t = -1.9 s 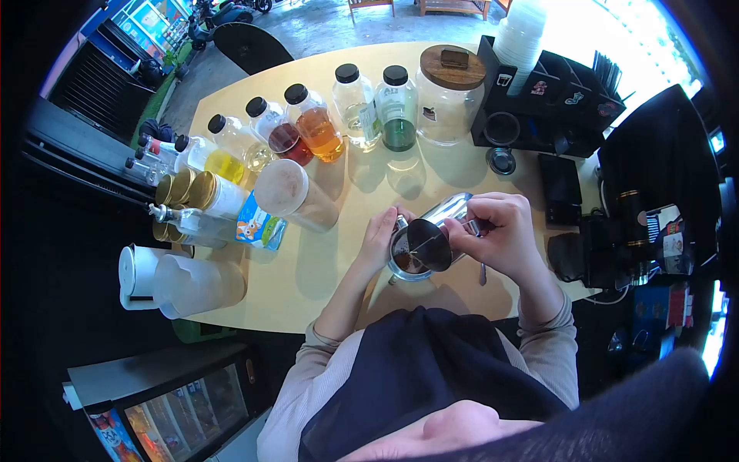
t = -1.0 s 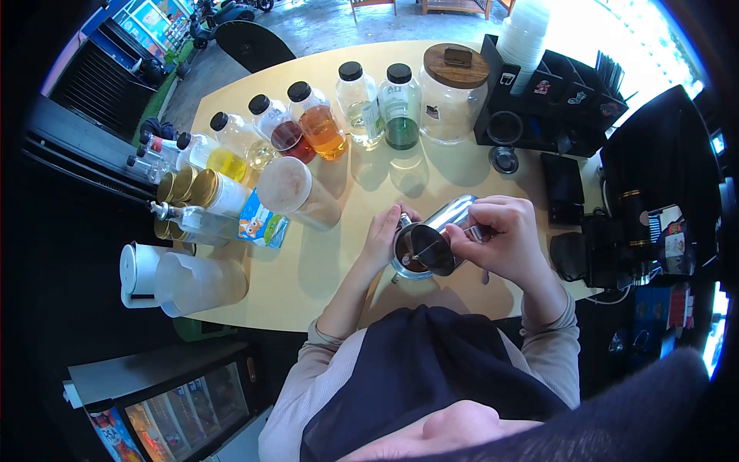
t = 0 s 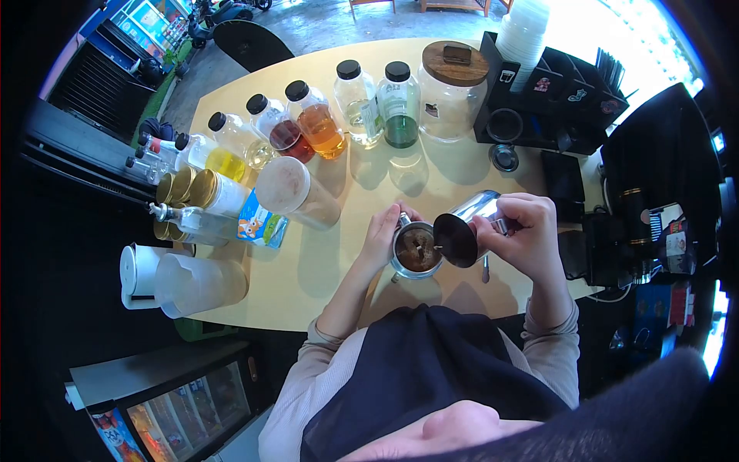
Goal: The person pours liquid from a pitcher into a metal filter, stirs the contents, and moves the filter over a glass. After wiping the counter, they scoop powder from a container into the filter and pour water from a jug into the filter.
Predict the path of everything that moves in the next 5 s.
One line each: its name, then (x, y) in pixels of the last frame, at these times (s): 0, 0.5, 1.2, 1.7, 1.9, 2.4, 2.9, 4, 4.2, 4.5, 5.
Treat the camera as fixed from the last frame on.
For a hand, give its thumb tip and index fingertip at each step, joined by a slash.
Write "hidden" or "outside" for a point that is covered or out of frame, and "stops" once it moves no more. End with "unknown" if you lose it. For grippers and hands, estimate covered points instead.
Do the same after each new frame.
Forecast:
stainless steel pitcher: (468, 229) (458, 215) (448, 227) (466, 225) (466, 218) (448, 213) (452, 224) (457, 228) (453, 228) (454, 228) (459, 218)
left hand: (393, 200)/(415, 216) (394, 201)/(414, 217) (394, 200)/(414, 217) (395, 200)/(415, 216) (393, 200)/(414, 216) (392, 200)/(411, 216) (394, 200)/(411, 218) (435, 267)/(405, 225) stops
right hand: (478, 220)/(506, 226) (470, 202)/(499, 210) (460, 219)/(484, 220) (480, 215)/(505, 221) (480, 207)/(504, 213) (457, 206)/(485, 209) (461, 222)/(485, 222) (468, 220)/(495, 224) (464, 220)/(491, 224) (464, 223)/(493, 225) (469, 207)/(498, 212)

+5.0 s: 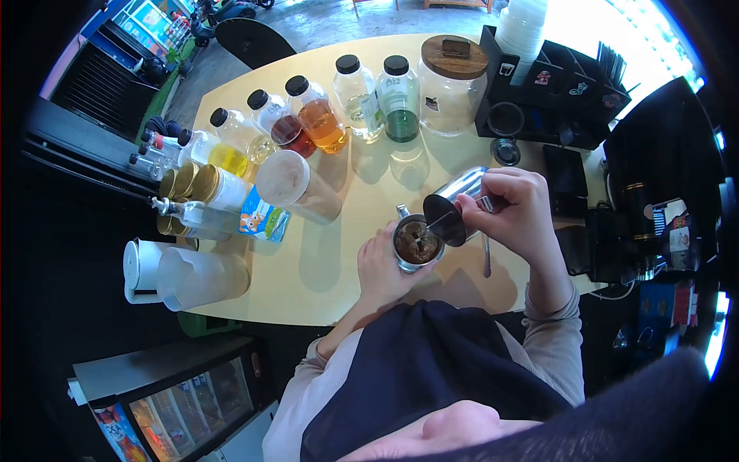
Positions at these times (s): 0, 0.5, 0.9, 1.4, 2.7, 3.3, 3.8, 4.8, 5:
stainless steel pitcher: (455, 208) (439, 207) (448, 221) (461, 211) (449, 211) (471, 204) (461, 207) stops
long metal spoon: (486, 256) (486, 256) (486, 256) (486, 256) (486, 256) (486, 256) (486, 256) (538, 249) (561, 248)
right hand: (466, 197)/(495, 202) (447, 199)/(477, 201) (455, 215)/(487, 217) (471, 204)/(500, 207) (460, 210)/(489, 209) (492, 184)/(499, 202) (485, 207)/(475, 221) (503, 243)/(505, 246) (521, 241)/(520, 231)

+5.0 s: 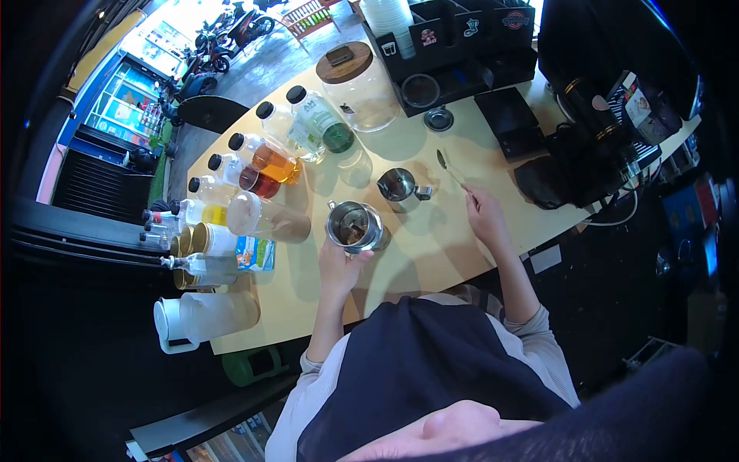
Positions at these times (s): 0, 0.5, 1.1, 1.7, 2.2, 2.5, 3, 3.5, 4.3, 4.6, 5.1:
long metal spoon: (453, 173) (397, 204) (319, 204) (292, 174) (282, 169) (270, 179) (287, 198) (275, 171) (288, 182) (292, 180) (310, 177)
right hand: (469, 193)/(466, 184) (414, 194)/(411, 185) (343, 213)/(342, 208) (336, 200)/(339, 196) (328, 192)/(333, 193) (329, 209)/(333, 208) (354, 236)/(350, 232) (344, 183)/(345, 191) (344, 220)/(348, 205) (343, 215)/(348, 199) (360, 191)/(370, 188)

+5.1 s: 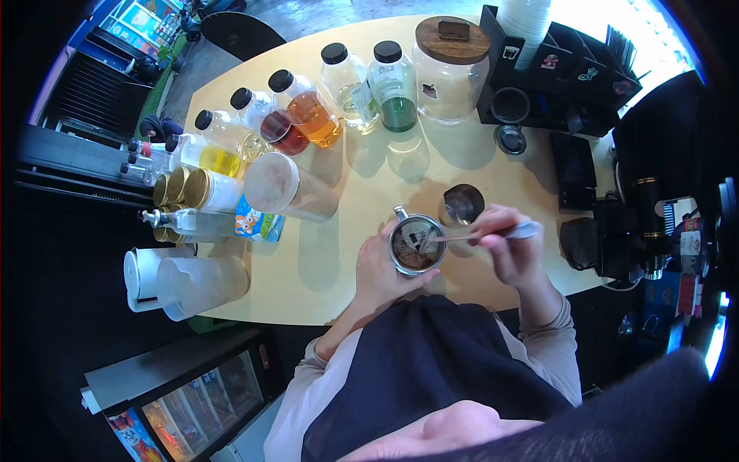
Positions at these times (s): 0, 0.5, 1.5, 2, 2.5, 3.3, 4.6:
round metal filter cup: (417, 244) (414, 241) (403, 232) (394, 236) (387, 231) (467, 192) (468, 201)
long metal spoon: (473, 236) (561, 238) (544, 258) (540, 266) stops
glass mug of tea: hidden hidden (441, 267) (441, 267) (441, 267) (441, 267) (417, 249)
left hand: (434, 269)/(399, 218) (436, 270)/(396, 218) (438, 251)/(392, 190) (429, 256)/(377, 191) (422, 250)/(364, 186) (467, 222)/(449, 149) (400, 262)/(390, 229)
right hand: (476, 237)/(481, 232) (560, 216)/(549, 208) (490, 250)/(492, 233) (498, 248)/(500, 232) (502, 241)/(511, 225) (458, 213)/(493, 170) (430, 268)/(457, 236)

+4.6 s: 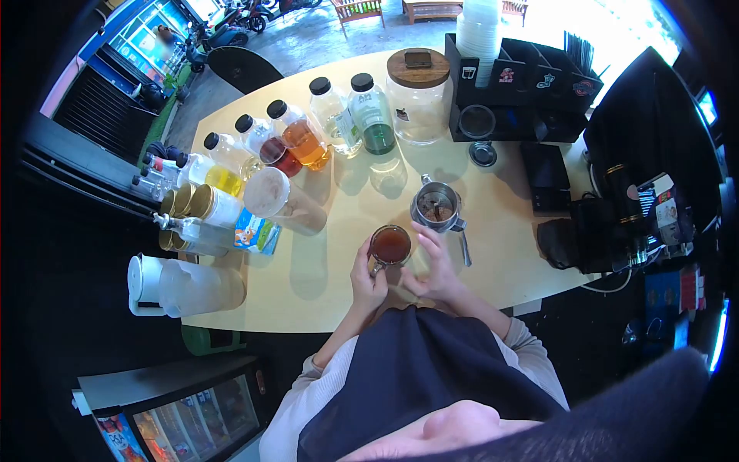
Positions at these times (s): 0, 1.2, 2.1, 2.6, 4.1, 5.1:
glass mug of tea: (390, 246) (385, 277) (448, 367) (545, 433) (661, 396) (699, 310)
left hand: (380, 265)/(369, 235) (379, 277)/(383, 259) (432, 347)/(447, 337) (522, 408)/(543, 401) (646, 387)/(655, 381) (683, 310)/(689, 300)
right hand: (404, 265)/(422, 229) (372, 280)/(402, 251) (429, 347)/(467, 343) (527, 417)/(556, 415) (652, 388)/(660, 387) (688, 311)/(695, 300)

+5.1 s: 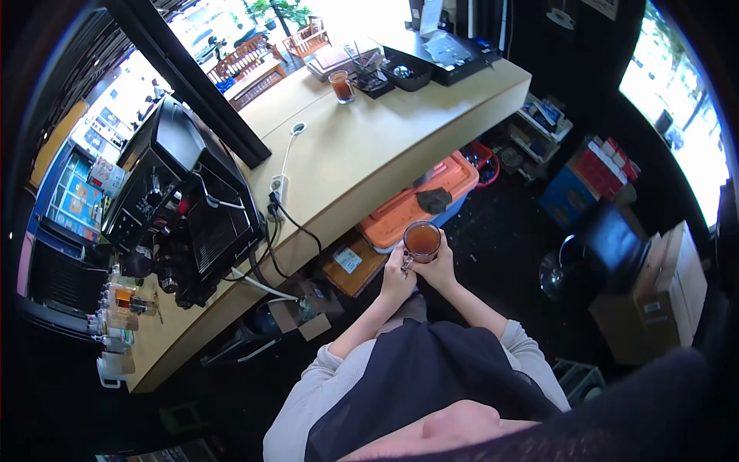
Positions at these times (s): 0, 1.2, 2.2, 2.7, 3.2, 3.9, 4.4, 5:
glass mug of tea: (421, 243) (354, 116) (343, 115) (333, 107) (321, 99) (321, 95) stops
left hand: (408, 259)/(408, 238) (355, 134)/(343, 120) (354, 117)/(336, 115) (343, 106)/(327, 108) (335, 100)/(313, 103) (334, 96)/(314, 99) stops
right hand: (408, 257)/(425, 226) (350, 125)/(350, 108) (354, 122)/(351, 110) (344, 114)/(342, 102) (336, 109)/(336, 101) (339, 112)/(338, 103) (348, 94)/(349, 93) (351, 90)/(350, 89)

